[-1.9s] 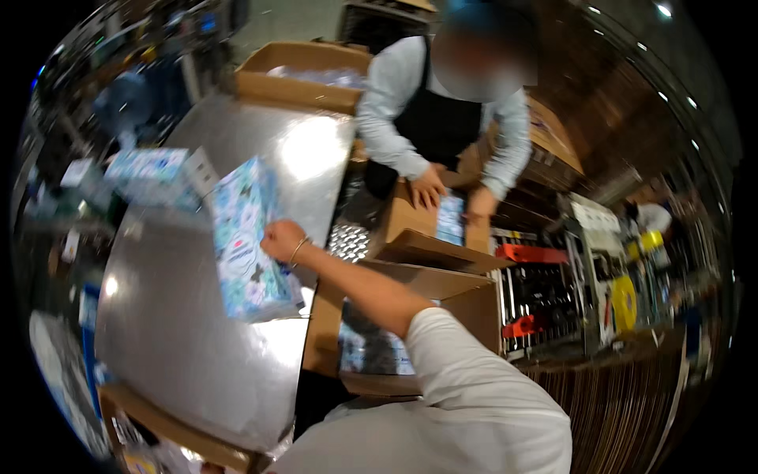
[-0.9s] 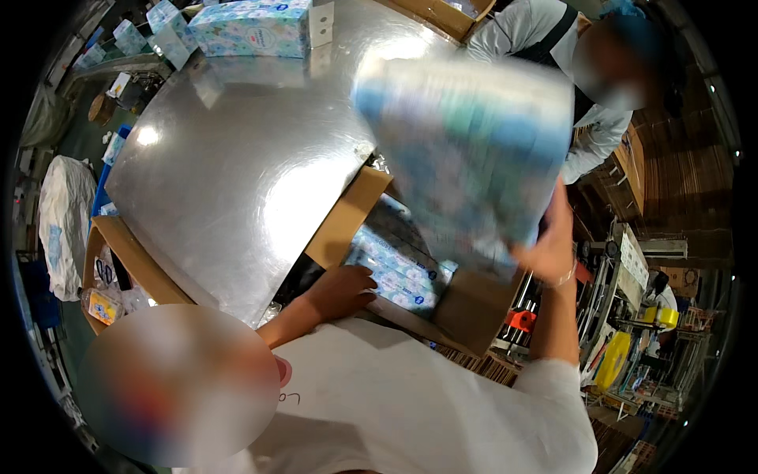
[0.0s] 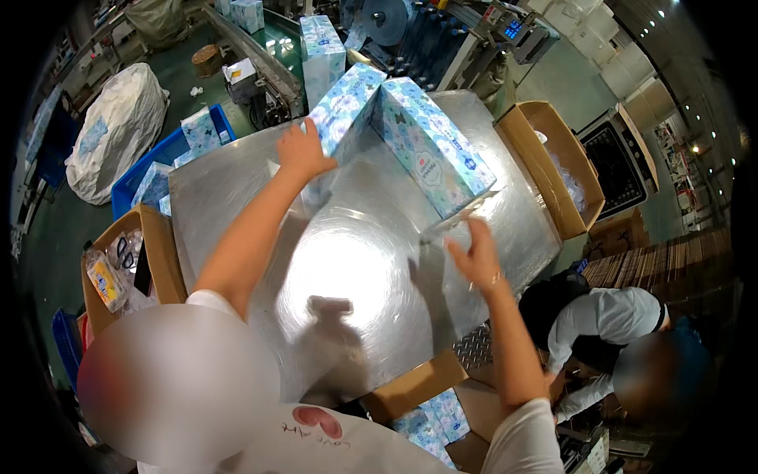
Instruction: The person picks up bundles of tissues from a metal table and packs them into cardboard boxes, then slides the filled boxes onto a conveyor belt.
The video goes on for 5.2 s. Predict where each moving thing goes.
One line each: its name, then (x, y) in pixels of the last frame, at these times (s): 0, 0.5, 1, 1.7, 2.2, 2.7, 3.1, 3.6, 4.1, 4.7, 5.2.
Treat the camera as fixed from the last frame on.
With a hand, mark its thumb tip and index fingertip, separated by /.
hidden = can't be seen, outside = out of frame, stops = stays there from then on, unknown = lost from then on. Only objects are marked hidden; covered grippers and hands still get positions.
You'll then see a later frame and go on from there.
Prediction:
blue floral tissue pack: (445, 415) (445, 415) (445, 415) (445, 415) (445, 415) (483, 460) hidden hidden hidden hidden hidden
blue floral tissue pack: (432, 145) (384, 206) (392, 245) (495, 439) (484, 435) (493, 437) hidden hidden hidden hidden hidden
blue floral tissue pack: (343, 113) (350, 262) (367, 295) (469, 451) (458, 447) (482, 445) hidden hidden hidden hidden hidden
brown MANHUA cardboard box: (441, 412) (441, 412) (441, 412) (441, 412) (461, 448) (482, 458) (493, 459) (550, 473) outside stops
left hand: (332, 169)/(305, 124) (378, 339)/(369, 321) (296, 178)/(314, 186) (481, 409)/(484, 403) (451, 364)/(442, 362) (437, 428)/(474, 401) (451, 416)/(456, 394) (509, 433)/(512, 416) (401, 399)/(399, 396) (414, 390)/(412, 386) (464, 406)/(462, 404)
right hand: (448, 242)/(463, 216) (415, 268)/(429, 216) (447, 320)/(453, 305) (461, 467)/(486, 455) outside (511, 451)/(518, 453) (487, 452)/(494, 452) (528, 445)/(538, 446) outside unknown

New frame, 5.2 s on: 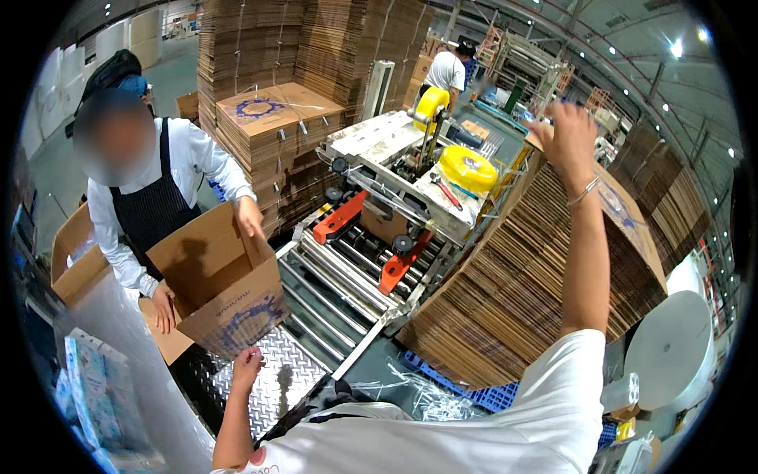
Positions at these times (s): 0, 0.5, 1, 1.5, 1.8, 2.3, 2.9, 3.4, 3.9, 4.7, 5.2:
brown MANHUA cardboard box: (610, 201) (599, 190) (580, 142) (320, 159) (215, 312) (261, 364) (296, 374) (289, 373) (249, 366) (274, 365) (254, 394)
left hand: (257, 358)/(258, 357) (255, 385)/(257, 388) (249, 385)/(251, 387) (202, 312)/(168, 291) (179, 383)/(164, 368) (172, 409)/(161, 403) (205, 432)/(209, 434) (272, 432)/(266, 425) (170, 364)/(159, 349) (228, 382)/(197, 367) (184, 425)/(165, 421)
right hand: (534, 129)/(550, 120) (536, 144)/(538, 142) (537, 89)/(543, 92) unknown

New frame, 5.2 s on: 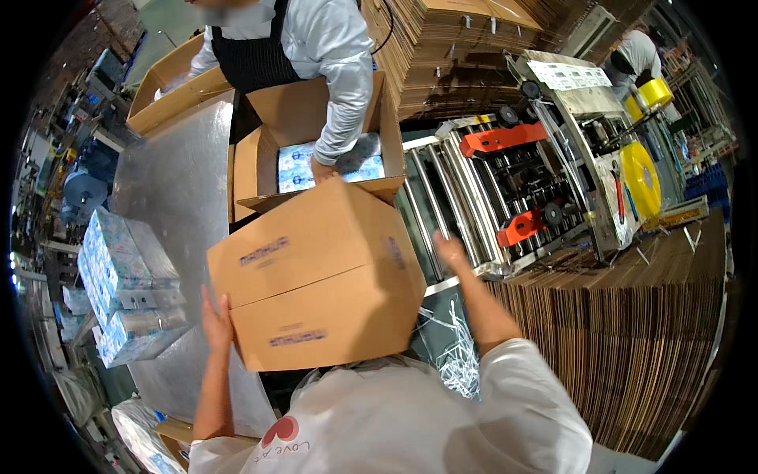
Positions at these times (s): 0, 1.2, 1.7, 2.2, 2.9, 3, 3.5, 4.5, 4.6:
brown MANHUA cardboard box: (317, 278) (372, 289) (303, 295) (305, 289) (309, 283) (308, 285) (285, 275) stops
left hand: (226, 298)/(207, 286) (315, 296)/(292, 266) (215, 326)/(216, 320) (253, 368)/(254, 369) (248, 365)/(249, 369) (248, 365)/(250, 369) (245, 361)/(246, 365) (167, 368)/(150, 358) (161, 372)/(143, 360)
right hand: (433, 231)/(439, 241) (471, 266)/(466, 256) (409, 226)/(403, 211) (412, 218)/(406, 205) (400, 221)/(402, 204) (400, 221)/(406, 201) (394, 210)/(408, 201) (293, 279)/(280, 251) (289, 281)/(275, 254)

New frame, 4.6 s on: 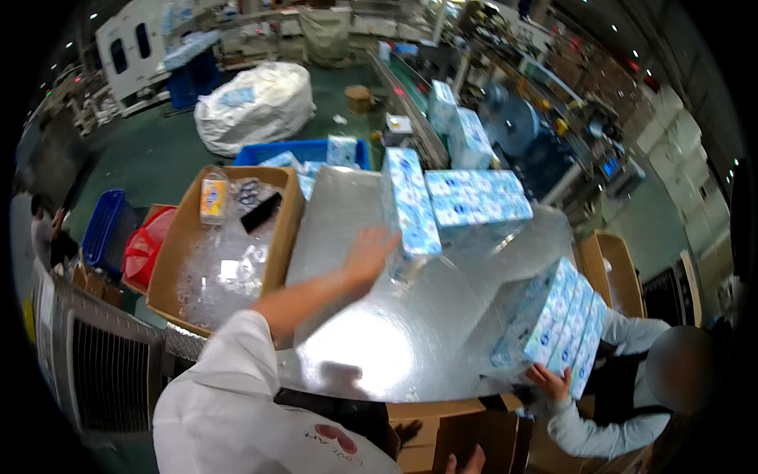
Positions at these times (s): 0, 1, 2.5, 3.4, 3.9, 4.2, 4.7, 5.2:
blue floral tissue pack: (410, 204) (458, 298) (385, 317) (375, 455) (385, 452) stops
blue floral tissue pack: (481, 213) (481, 213) (440, 331) (398, 457) (410, 450) stops
blue floral tissue pack: (474, 182) (474, 182) (487, 345) (432, 460) (446, 457) stops
left hand: (376, 254)/(397, 235) (498, 292)/(509, 269) (383, 276)/(399, 280) (372, 381)/(380, 369) (240, 295)/(234, 296) (265, 309)/(260, 310) (247, 233)/(249, 232) (422, 450)/(424, 437)
right hand: (457, 457)/(479, 445) (425, 363)/(455, 355) (488, 352)/(479, 334) (426, 462)/(450, 451) outside/(418, 473) outside/(415, 470) outside/(430, 470) (465, 458)/(476, 452)

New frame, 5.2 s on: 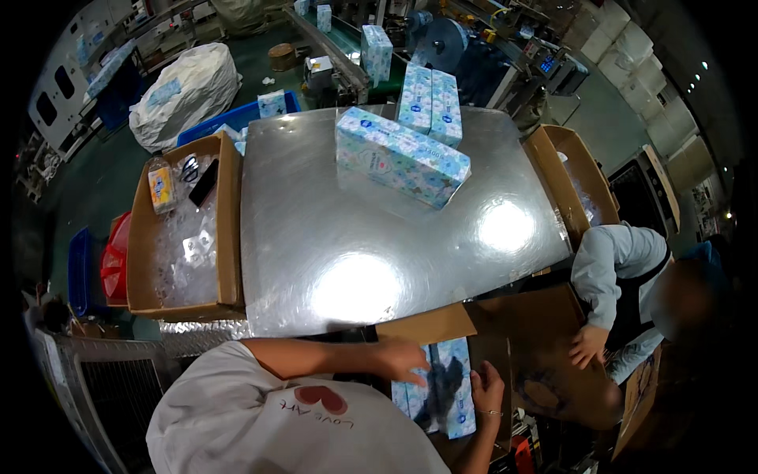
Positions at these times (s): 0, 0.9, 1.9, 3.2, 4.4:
brown MANHUA cardboard box: (441, 379) (441, 379) (441, 379) (441, 379) (431, 408)
blue floral tissue pack: (400, 156) (293, 214) (297, 218) (416, 375) (394, 420)
blue floral tissue pack: (415, 100) (415, 100) (380, 198) (469, 403) (420, 410)
blue floral tissue pack: (445, 108) (445, 108) (421, 188) (541, 401) (454, 402)
left hand: (424, 372)/(423, 359) (312, 200)/(297, 157) (397, 245)/(373, 223) (365, 402)/(369, 388) (338, 410)/(363, 405)
right hand: (474, 373)/(483, 364) (447, 161)/(466, 148) (429, 209)/(448, 202) (535, 467)/(553, 409) (416, 420)/(443, 427)

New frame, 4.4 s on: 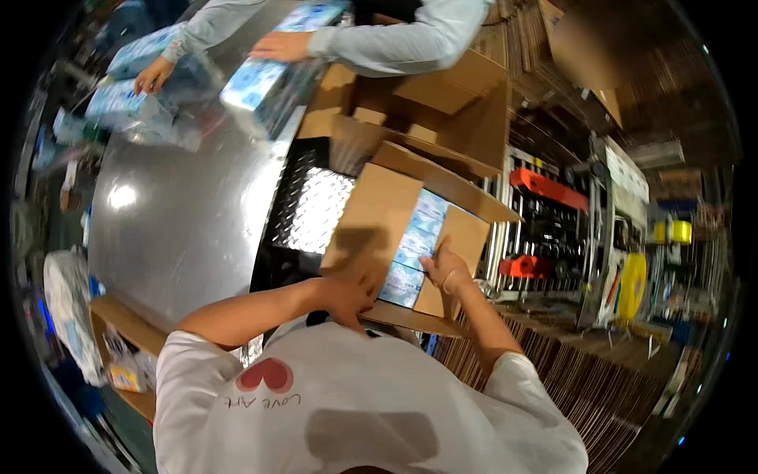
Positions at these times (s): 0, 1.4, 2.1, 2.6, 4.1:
brown MANHUA cardboard box: (412, 243) (545, 223) (634, 305) (634, 305) hidden
brown MANHUA cardboard box: hidden hidden (636, 434) (636, 448) (408, 254)
left hand: (357, 333)/(368, 303) (421, 237)/(412, 232) (310, 222)/(308, 214) (372, 241)/(371, 237) (267, 217)/(259, 191)
right hand: (423, 259)/(451, 237) (491, 238)/(517, 216) (654, 380)/(663, 377) (655, 419)/(655, 421) (556, 270)/(562, 259)

